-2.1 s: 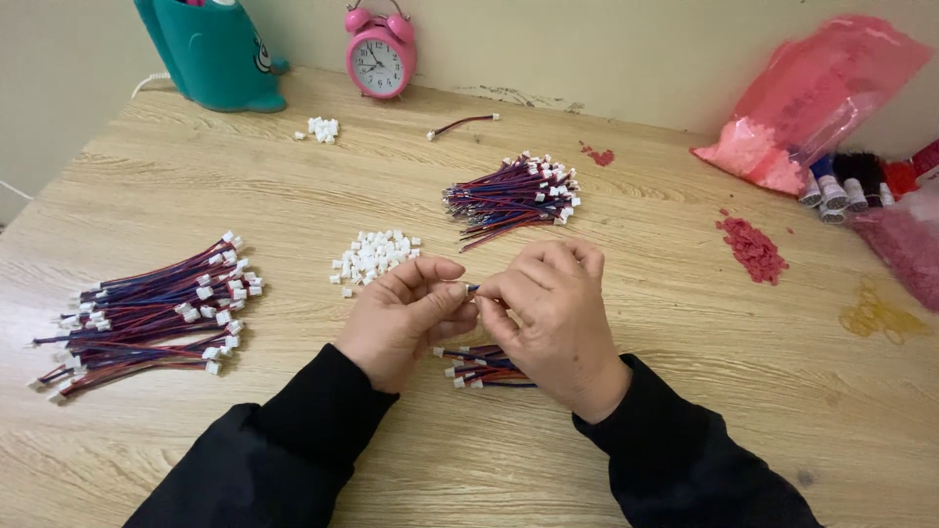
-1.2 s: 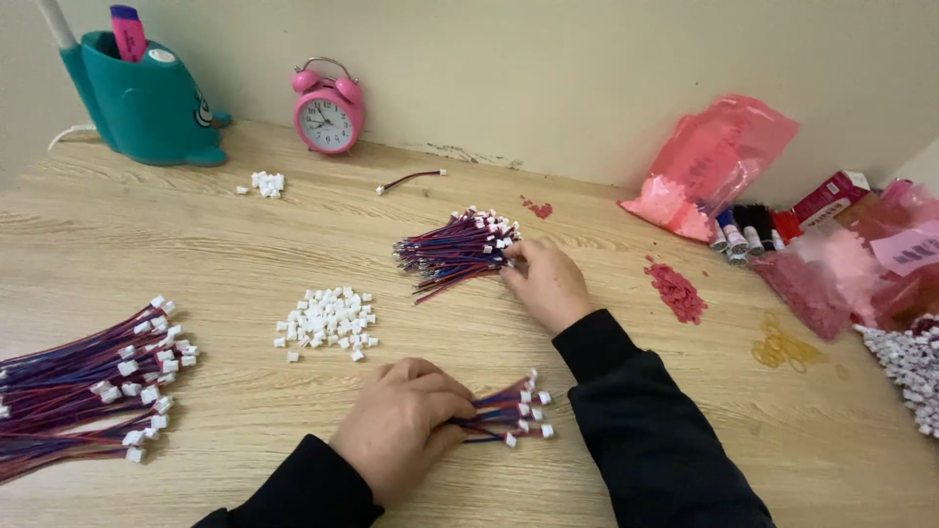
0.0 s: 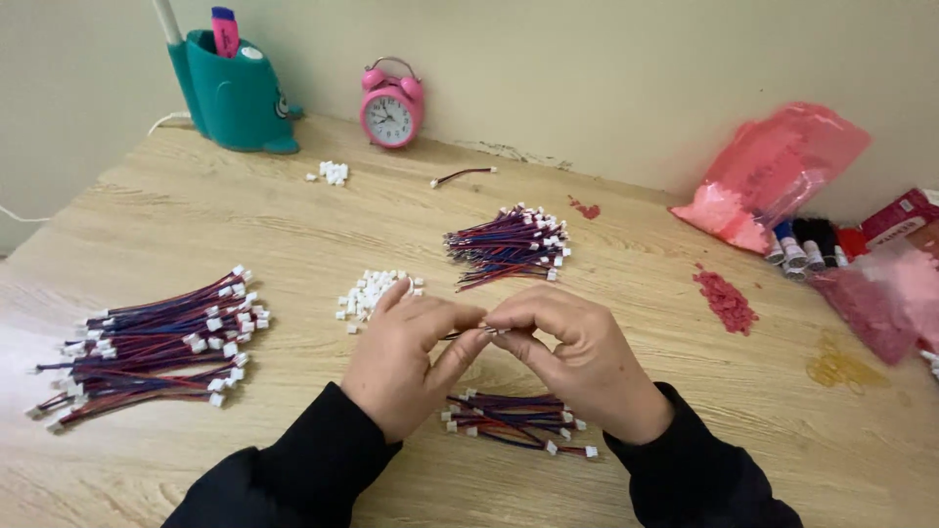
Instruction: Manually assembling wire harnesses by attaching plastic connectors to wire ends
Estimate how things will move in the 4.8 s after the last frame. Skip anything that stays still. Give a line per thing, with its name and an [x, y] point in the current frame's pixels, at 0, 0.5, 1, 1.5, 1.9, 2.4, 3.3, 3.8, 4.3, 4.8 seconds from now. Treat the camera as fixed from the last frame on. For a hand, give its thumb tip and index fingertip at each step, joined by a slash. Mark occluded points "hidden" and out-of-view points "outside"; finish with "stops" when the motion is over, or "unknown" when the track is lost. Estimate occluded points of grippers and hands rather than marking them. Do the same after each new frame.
red and blue wire harness: [464, 333] [458, 336] [499, 307] [485, 339] [486, 319] [482, 324] stops
left hand: [485, 337]/[484, 325] [483, 336]/[487, 340] [447, 321]/[454, 319] [476, 342]/[480, 340] [470, 325]/[471, 314] [470, 321]/[472, 323] [478, 320]/[477, 324] [472, 323]/[471, 335] [470, 322]/[468, 327] [465, 312]/[467, 309]
right hand: [495, 336]/[489, 329] [492, 338]/[487, 325] [553, 298]/[552, 260] [490, 336]/[490, 350] [504, 320]/[500, 337] [496, 320]/[493, 347] [485, 324]/[478, 341] stops

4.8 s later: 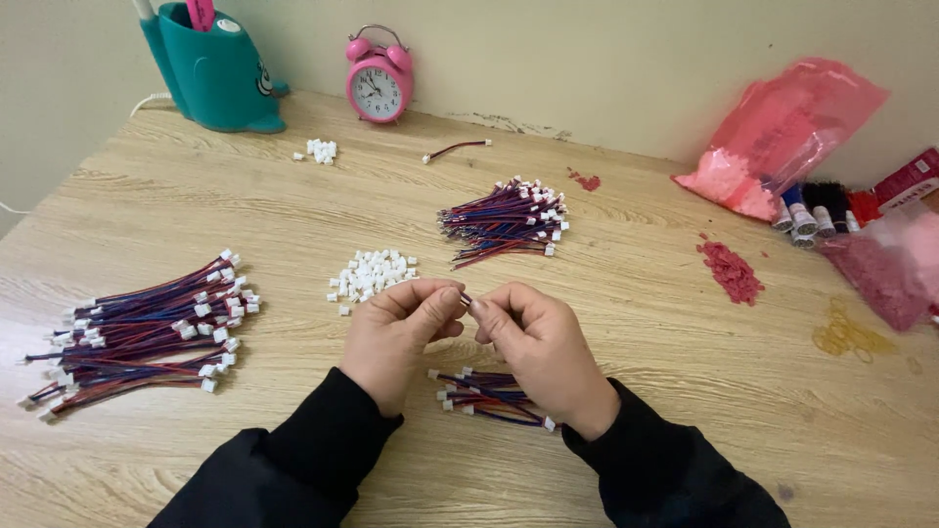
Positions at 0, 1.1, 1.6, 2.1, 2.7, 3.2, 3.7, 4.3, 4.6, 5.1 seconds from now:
red and blue wire harness: [471, 302] [473, 305] [473, 297] [477, 309] [502, 324] [496, 328] [477, 324] [479, 322] [476, 321] [493, 318]
small white plastic connector: hidden hidden hidden hidden hidden [348, 299] [453, 321] [456, 317] stops
left hand: [459, 290]/[461, 287] [464, 296]/[462, 300] [459, 296]/[460, 303] [464, 303]/[466, 306] [358, 287]/[355, 270] [350, 309]/[343, 308] [455, 319]/[452, 318] [457, 324]/[464, 310] [456, 321]/[467, 306] [446, 309]/[454, 297]
right hand: [478, 304]/[473, 326] [477, 304]/[472, 317] [481, 295]/[473, 300] [474, 306]/[465, 310] [480, 319]/[476, 323] [473, 324]/[467, 328] [468, 321]/[461, 327] [462, 316]/[456, 322] [458, 321]/[451, 328] [480, 316]/[478, 319]

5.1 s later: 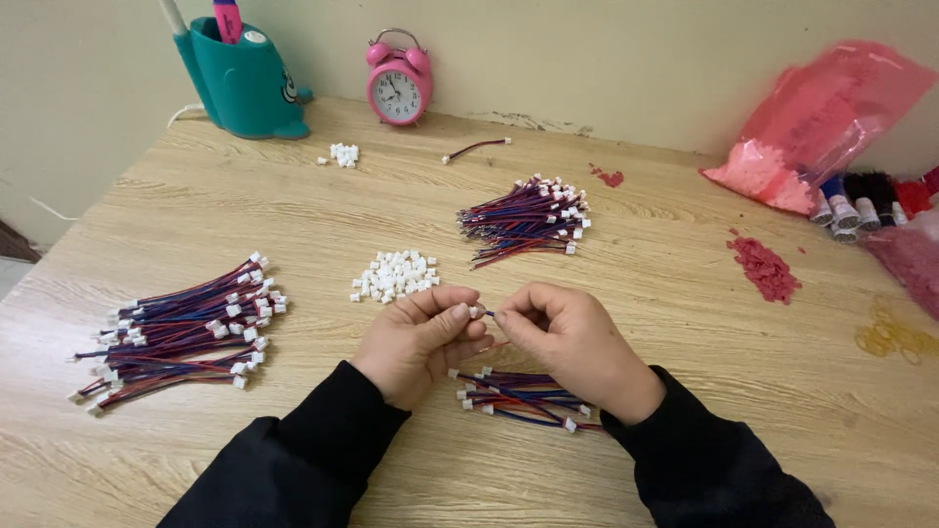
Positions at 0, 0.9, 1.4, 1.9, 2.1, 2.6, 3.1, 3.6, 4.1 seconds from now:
left hand: [466, 310]/[474, 298] [466, 313]/[474, 301] [464, 311]/[473, 297] [470, 315]/[475, 300] [474, 317]/[476, 301] [478, 321]/[477, 300] [462, 303]/[460, 282] [461, 307]/[461, 288] [466, 311]/[467, 293]
right hand: [499, 316]/[498, 320] [499, 319]/[500, 328] [496, 319]/[497, 329] [503, 322]/[506, 329] [503, 324]/[505, 330] [497, 320]/[498, 335] [484, 316]/[477, 316] [492, 319]/[490, 318] [494, 315]/[502, 320]

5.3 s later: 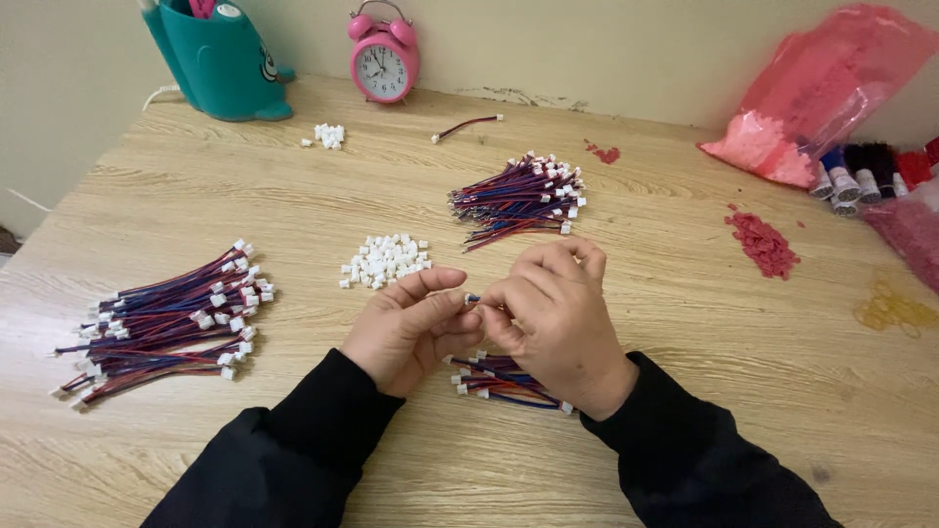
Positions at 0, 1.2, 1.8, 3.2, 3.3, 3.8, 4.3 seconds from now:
red and blue wire harness: [499, 305] [496, 312] [530, 351] hidden hidden hidden hidden
red and blue wire harness: hidden hidden [519, 230] [529, 218] [507, 248] [476, 302] [504, 291]
left hand: [461, 297]/[462, 281] [465, 311]/[467, 292] [495, 337]/[502, 332] [446, 257]/[450, 220] [467, 266]/[464, 223] [498, 301]/[510, 307] [484, 303]/[487, 313]
right hand: [487, 295]/[492, 307] [506, 287]/[507, 292] [559, 234]/[564, 219] [579, 225]/[580, 196] [548, 260]/[544, 232] [512, 309]/[508, 278] [522, 285]/[519, 275]

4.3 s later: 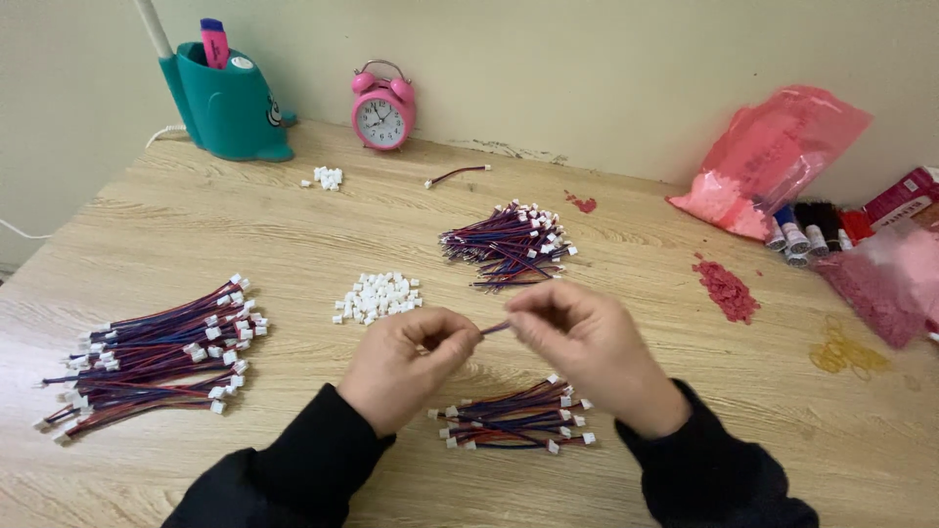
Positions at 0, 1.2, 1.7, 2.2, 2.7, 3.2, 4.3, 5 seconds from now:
red and blue wire harness: [493, 329] [485, 334] [482, 337] [486, 334] [491, 340] [513, 342] [503, 351] [508, 354]
small white plastic connector: hidden hidden hidden hidden hidden [343, 308] [464, 344] [467, 349]
left hand: [474, 339]/[477, 349] [465, 334]/[462, 332] [465, 329]/[466, 330] [465, 330]/[467, 330] [465, 331]/[471, 336] [343, 319]/[343, 307] [456, 343]/[459, 335] [458, 348]/[461, 340]
right hand: [511, 323]/[507, 313] [500, 327]/[498, 345] [493, 334]/[491, 349] [491, 326]/[483, 325] [489, 339]/[490, 346] [491, 335]/[486, 345] [488, 351]/[487, 358] [487, 351]/[491, 360]

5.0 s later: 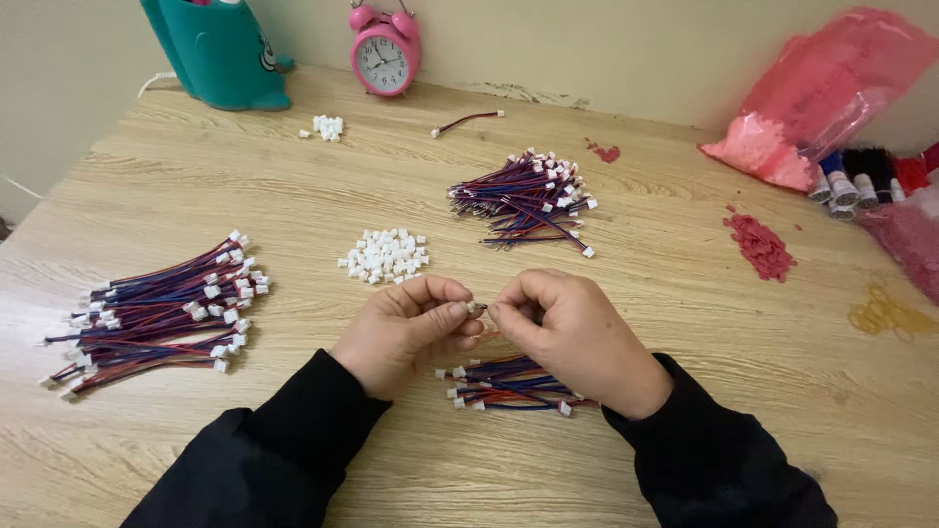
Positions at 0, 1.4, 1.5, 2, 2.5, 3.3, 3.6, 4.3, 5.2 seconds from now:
red and blue wire harness: [516, 314] [516, 317] [517, 319] [511, 318] [511, 315] [502, 301] stops
small white plastic connector: [474, 308] [477, 308] [478, 309] [477, 311] [476, 307] [460, 293] [461, 299] stops
right hand: [494, 311]/[498, 320] [495, 313]/[506, 325] [498, 315]/[506, 325] [491, 315]/[492, 324] [492, 306]/[495, 318] [474, 311]/[472, 309] [484, 307]/[492, 314] [492, 300]/[499, 314] [486, 311]/[488, 312]

